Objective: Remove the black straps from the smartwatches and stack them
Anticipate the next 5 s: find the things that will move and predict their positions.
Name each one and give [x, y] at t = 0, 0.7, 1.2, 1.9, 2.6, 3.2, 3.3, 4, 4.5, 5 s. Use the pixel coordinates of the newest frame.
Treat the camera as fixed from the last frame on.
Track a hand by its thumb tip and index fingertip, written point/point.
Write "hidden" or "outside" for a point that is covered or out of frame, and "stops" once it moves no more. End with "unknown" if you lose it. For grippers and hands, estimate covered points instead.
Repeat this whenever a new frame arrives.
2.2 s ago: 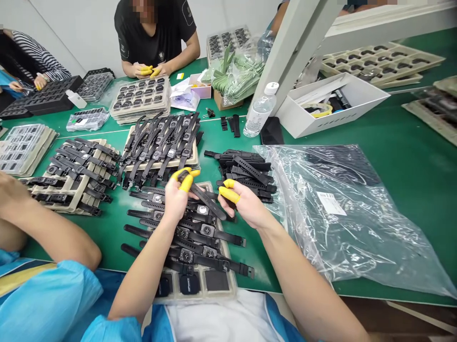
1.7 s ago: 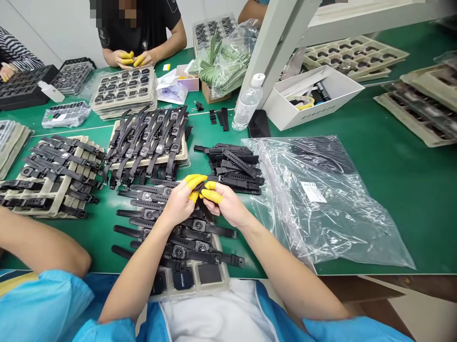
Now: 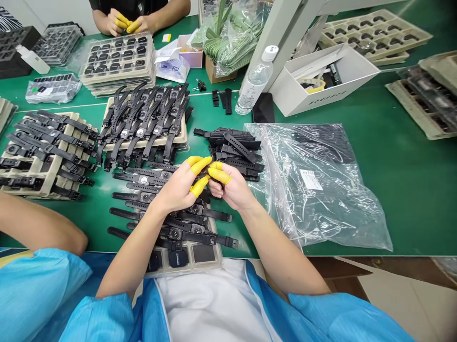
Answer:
black smartwatch: [205, 173] [182, 166] [201, 251] [205, 256] stops
black smartwatch: [178, 256] [178, 256] hidden hidden hidden hidden [179, 260] [202, 170] [198, 178] [200, 173]
black watch strap: [215, 178] [201, 172] [228, 262] stops
black watch strap: hidden hidden hidden hidden hidden hidden hidden [259, 172] [210, 192] [211, 188]
left hand: [203, 181]/[213, 160] [170, 169]/[176, 162] [177, 248]/[185, 249] [185, 249]/[192, 251] [171, 263]/[168, 267] [171, 265]/[173, 267] [176, 261]/[179, 258] [206, 177]/[208, 168] [196, 183]/[210, 169] [197, 180]/[206, 164]
right hand: [208, 169]/[214, 176] [205, 180]/[207, 184] [239, 158]/[248, 144] [242, 155]/[256, 139] [241, 160]/[249, 147] [249, 155]/[247, 152] [248, 158]/[248, 156] [268, 142]/[268, 150] [199, 183]/[202, 191] [203, 171]/[209, 171]

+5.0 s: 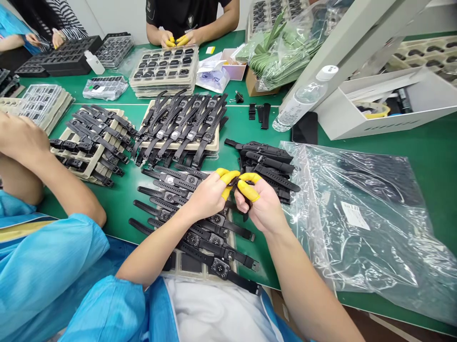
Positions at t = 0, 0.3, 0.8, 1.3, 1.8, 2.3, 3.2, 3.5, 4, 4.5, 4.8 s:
black smartwatch: [233, 182] [234, 183] [231, 183] [211, 171] [226, 179] [231, 182] [231, 183] [199, 185] [187, 269] [193, 263] [193, 263]
black watch strap: [243, 199] [244, 198] [244, 193] [239, 198] hidden hidden hidden hidden [162, 250] [165, 245] [165, 245]
black watch strap: hidden hidden hidden hidden [238, 198] [243, 192] [247, 190] [221, 194] [208, 280] [218, 280] [218, 280]
left hand: [225, 188]/[237, 174] [230, 188]/[240, 177] [229, 188]/[240, 180] [221, 170]/[215, 165] [223, 183]/[235, 170] [224, 186]/[242, 173] [223, 188]/[242, 169] [176, 187]/[184, 184] [158, 258]/[173, 264] [158, 266]/[163, 265] [155, 270]/[159, 273]
right hand: [238, 181]/[241, 181] [237, 182]/[242, 181] [236, 182]/[239, 181] [231, 184]/[231, 197] [231, 186]/[230, 191] [236, 186]/[236, 191] [236, 189]/[235, 189] [226, 203]/[222, 206] [219, 286]/[222, 292] [241, 228]/[238, 219] [252, 183]/[258, 174]

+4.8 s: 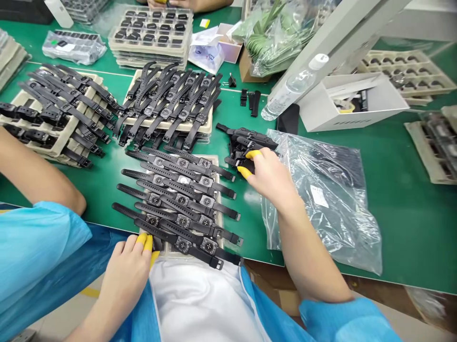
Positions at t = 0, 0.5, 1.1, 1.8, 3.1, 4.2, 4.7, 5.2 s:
black smartwatch: [155, 243] [155, 243] [207, 162] [215, 170] [209, 171] [176, 149] [213, 176] [220, 174]
black watch strap: hidden hidden [232, 186] [230, 185] [232, 192] [199, 176] hidden hidden
left hand: [143, 254]/[147, 257] [139, 249]/[146, 250] [207, 170]/[212, 158] [207, 174]/[223, 162] [214, 176]/[211, 171] [184, 147]/[179, 147] [205, 180]/[223, 168] [210, 181]/[223, 167]
right hand: [242, 166]/[246, 159] [255, 161]/[257, 156] [230, 165]/[222, 177] [222, 173]/[218, 179] [226, 168]/[219, 179] [220, 174]/[220, 182] [215, 178]/[215, 186] [221, 172]/[219, 180]

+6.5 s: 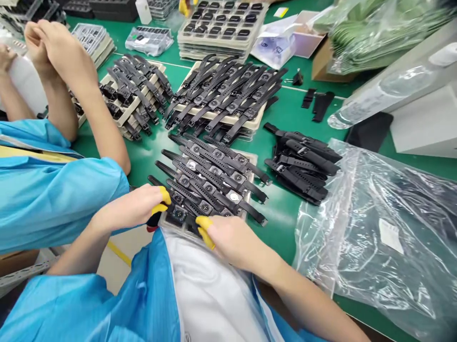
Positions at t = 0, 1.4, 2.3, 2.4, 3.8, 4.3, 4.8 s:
black smartwatch: [177, 215] [153, 226] hidden hidden hidden hidden hidden
beige tray of strapped watches: [208, 190] [198, 201] [248, 69] [248, 64] hidden hidden hidden
black smartwatch: hidden hidden [235, 162] [235, 162] hidden hidden [245, 161]
left hand: [162, 205]/[167, 209] [111, 108]/[146, 118] [180, 78]/[187, 95] [181, 68]/[186, 82] [258, 156]/[259, 143] [282, 184]/[271, 185] [242, 166]/[244, 166]
right hand: [204, 231]/[204, 235] [230, 144]/[232, 148] [341, 56]/[342, 63] [334, 56]/[332, 64] [310, 159]/[313, 150] [297, 183]/[294, 179] [306, 179]/[313, 179]

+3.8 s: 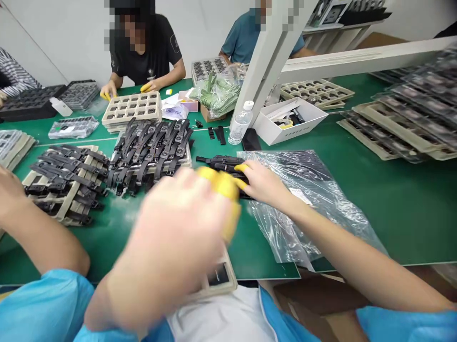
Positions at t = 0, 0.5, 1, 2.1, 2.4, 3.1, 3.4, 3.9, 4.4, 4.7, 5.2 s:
black smartwatch: hidden hidden [199, 197] [206, 192] [207, 191] [207, 196] [207, 194] [206, 193] [200, 189] [199, 187] [202, 184]
black watch strap: hidden hidden [230, 192] [219, 206] [219, 203] [217, 206] [218, 203] [219, 202] [220, 211] stops
left hand: [199, 201]/[196, 189] [226, 210]/[221, 214] [199, 201]/[202, 200] [204, 197]/[216, 188] [205, 197]/[215, 187] [209, 202]/[213, 195] [207, 199]/[214, 195] [208, 198]/[211, 187] [210, 191]/[206, 185] [208, 188]/[201, 178] [212, 183]/[203, 179]
right hand: [235, 178]/[233, 171] [240, 197]/[237, 193] [241, 193]/[245, 190] [209, 192]/[212, 202] [212, 189]/[215, 200] [209, 190]/[213, 193] [210, 190]/[214, 192] [211, 188]/[214, 191] [207, 190]/[211, 203] [206, 190]/[210, 202] [208, 189]/[210, 196]

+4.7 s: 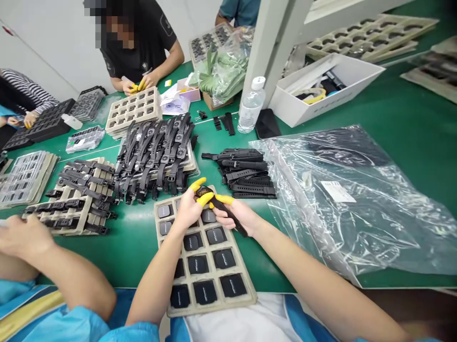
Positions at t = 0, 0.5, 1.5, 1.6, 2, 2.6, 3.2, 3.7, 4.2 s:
black smartwatch: [204, 194] [205, 190] [179, 183] [180, 186] [183, 186] [214, 201] [213, 200] [216, 202] [211, 198]
black watch strap: [230, 216] [229, 216] [208, 203] [208, 202] [209, 208] hidden hidden hidden hidden
black watch strap: hidden hidden hidden hidden [238, 202] [223, 213] [224, 212] [226, 210] [223, 205]
left hand: [213, 194]/[207, 181] [218, 188]/[209, 182] [187, 182]/[182, 181] [185, 182]/[177, 182] [189, 185]/[186, 183] [208, 207]/[223, 191] [209, 204]/[222, 188] [214, 207]/[222, 193] [213, 204]/[217, 184]
right hand: [212, 195]/[218, 209] [215, 194]/[217, 203] [212, 205]/[212, 215] [212, 203]/[213, 214] [222, 193]/[228, 196] [211, 205]/[217, 213] [213, 200]/[222, 208] [215, 199]/[222, 207] [214, 198]/[218, 202]

